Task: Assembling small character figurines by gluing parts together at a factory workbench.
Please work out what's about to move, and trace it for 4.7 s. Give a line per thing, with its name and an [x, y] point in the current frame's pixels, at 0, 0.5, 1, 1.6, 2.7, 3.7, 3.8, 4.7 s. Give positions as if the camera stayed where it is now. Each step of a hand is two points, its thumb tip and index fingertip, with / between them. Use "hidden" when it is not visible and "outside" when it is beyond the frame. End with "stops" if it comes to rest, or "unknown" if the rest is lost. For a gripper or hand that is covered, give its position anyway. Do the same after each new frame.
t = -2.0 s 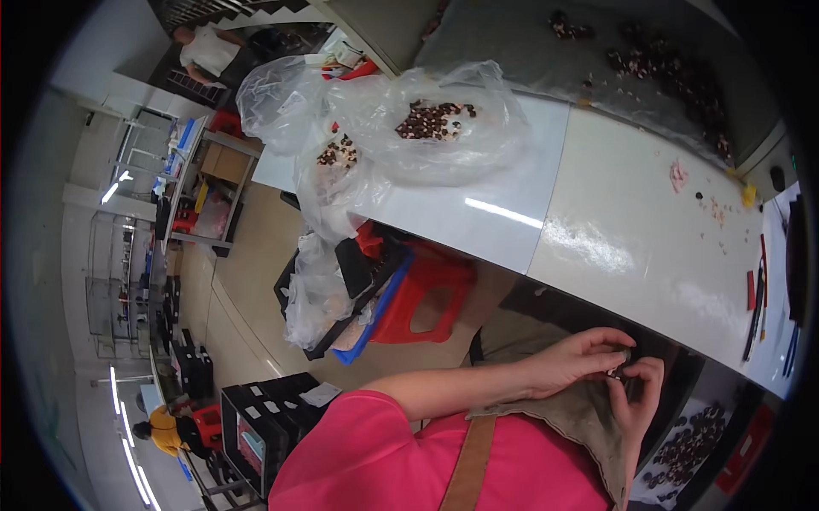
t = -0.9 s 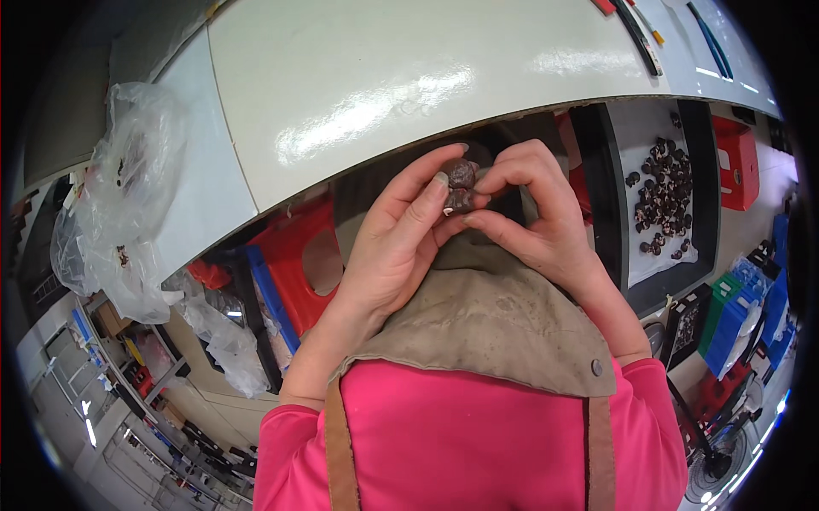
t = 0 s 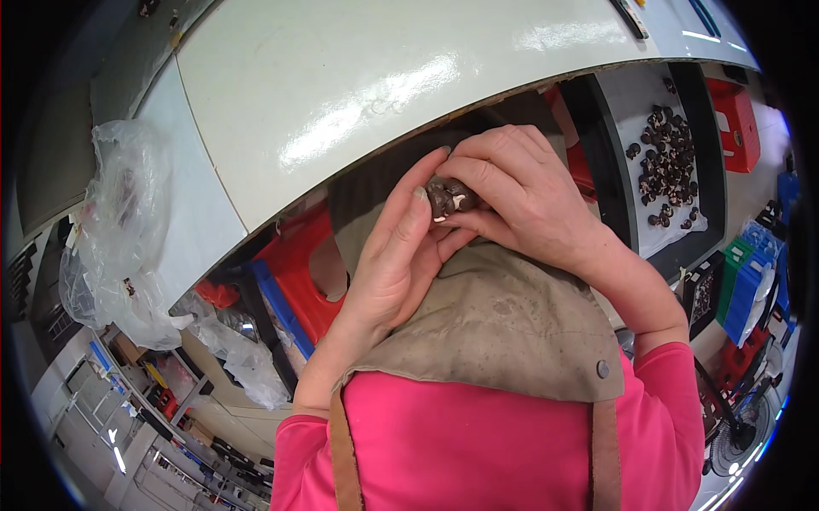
small dark brown figurine: [449, 198] [484, 241] [538, 254] [531, 270] [571, 244] [601, 230] [616, 237] [631, 273]
left hand: [413, 191]/[439, 153] [459, 233]/[477, 187] [515, 243]/[528, 205] [509, 265]/[526, 221] [553, 231]/[571, 205] [604, 226]/[592, 189] [622, 240]/[604, 198] [630, 293]/[631, 241]
right hand: [461, 213]/[453, 167] [494, 253]/[490, 215] [531, 272]/[543, 237] [528, 289]/[532, 253] [567, 257]/[580, 233] [618, 219]/[591, 208] [634, 230]/[605, 220] [641, 273]/[624, 265]

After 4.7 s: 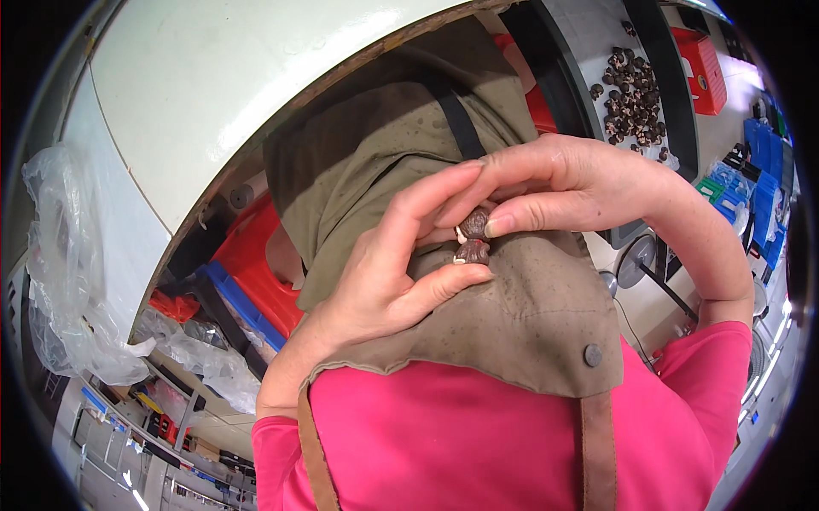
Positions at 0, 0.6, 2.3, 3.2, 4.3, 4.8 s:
small dark brown figurine: [473, 238] [432, 259] [156, 243] [118, 222] [124, 311] [132, 323]
left hand: [485, 279]/[466, 165] [449, 291]/[420, 177] [122, 238]/[198, 129] [69, 279]/[151, 119] [68, 337]/[158, 201] [74, 354]/[167, 207]
right hand: [497, 236]/[454, 222] [457, 261]/[414, 246] [226, 307]/[124, 231] unknown

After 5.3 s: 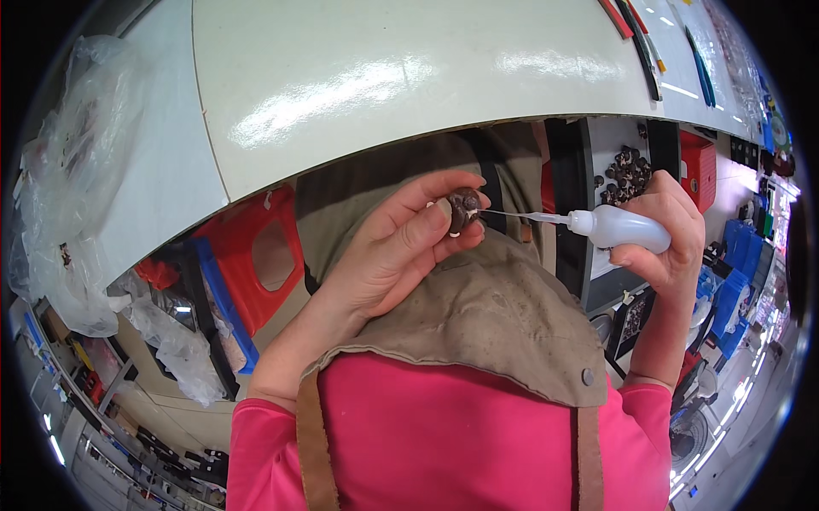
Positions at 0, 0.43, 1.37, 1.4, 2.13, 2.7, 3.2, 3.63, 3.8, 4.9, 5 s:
small dark brown figurine: [462, 210] [464, 213] [463, 222] [460, 222] [470, 206] [525, 165] [545, 33] [521, 38] [524, 37] outside outside
translucent glue bottle with needle tip: [618, 229] [622, 237] [612, 243] [610, 241] [612, 228] [716, 61] [703, 35] stops
left hand: [438, 203]/[472, 177] [444, 219]/[471, 179] [476, 267]/[463, 187] [475, 266]/[462, 187] [480, 244]/[471, 175] [527, 160]/[528, 119] outside/[521, 3] outside outside outside outside
right hand: [602, 274]/[630, 212] [601, 284]/[633, 223] [591, 285]/[625, 228] [591, 284]/[624, 227] [593, 261]/[622, 215] [707, 56]/[700, 46] [589, 79]/[631, 15] [510, 72]/[537, 17] [513, 71]/[539, 18] [551, 45]/[563, 28] [529, 37]/[547, 25]

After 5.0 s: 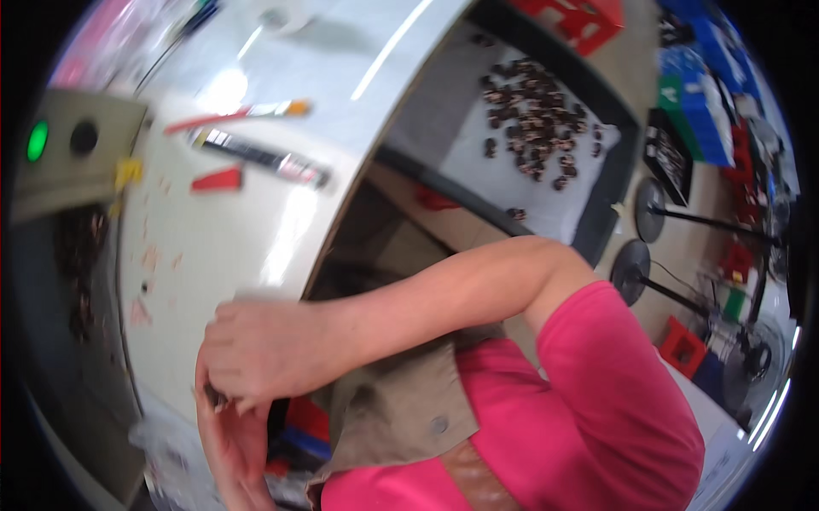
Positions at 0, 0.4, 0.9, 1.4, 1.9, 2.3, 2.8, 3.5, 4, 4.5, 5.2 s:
small dark brown figurine: [218, 399] [206, 388] [227, 364] [256, 362] [257, 363] [259, 361] [259, 359] [255, 372] stops
left hand: [193, 383]/[210, 341] [185, 378]/[208, 347] [197, 353]/[221, 310] [211, 359]/[235, 313] [213, 360]/[236, 313] [214, 358]/[237, 311] [211, 356]/[237, 311] [207, 371]/[233, 326] stops
right hand: [249, 399]/[243, 373] [238, 400]/[231, 373] [254, 380]/[242, 350] [276, 376]/[248, 346] [274, 374]/[262, 349] [278, 372]/[250, 345] [275, 369]/[248, 343] [270, 381]/[257, 360] [270, 382]/[260, 362] [272, 381]/[261, 359] [272, 381]/[248, 356]

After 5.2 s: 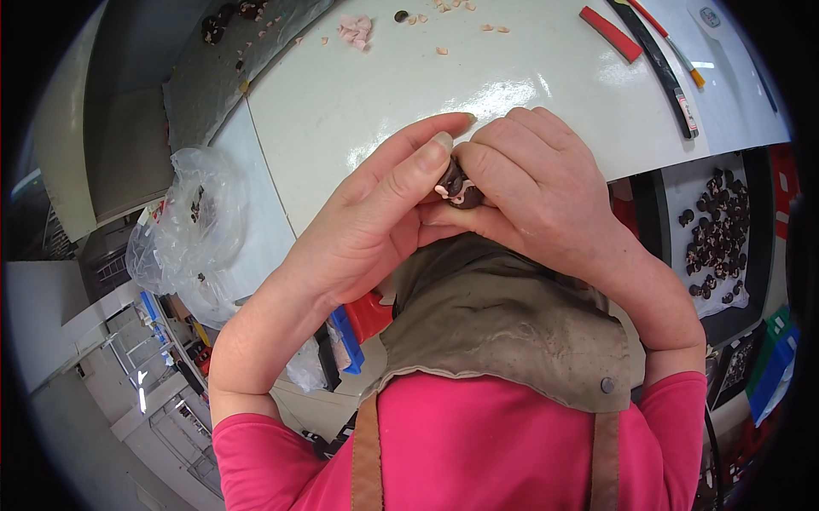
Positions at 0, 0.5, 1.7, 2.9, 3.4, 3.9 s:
small dark brown figurine: [458, 187] [459, 186] [500, 292] [530, 321] [523, 329] [504, 305]
right hand: [452, 211]/[473, 165] [451, 214]/[471, 165] [497, 308]/[505, 269] [545, 320]/[533, 282] [540, 328]/[528, 299] [522, 316]/[517, 289]

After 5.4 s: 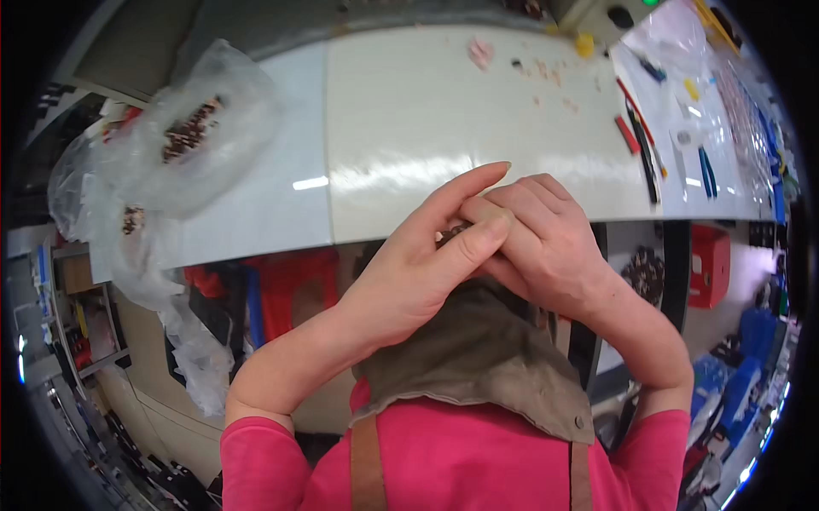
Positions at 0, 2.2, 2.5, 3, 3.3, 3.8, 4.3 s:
small dark brown figurine: [453, 234] [495, 149] stops
left hand: [495, 219]/[499, 182] [497, 117]/[496, 122] stops
right hand: [481, 254]/[475, 220] [484, 170]/[501, 141] [486, 168]/[502, 140] [487, 164]/[505, 149] [486, 165]/[504, 148] [486, 164]/[504, 148] [487, 166]/[499, 137]

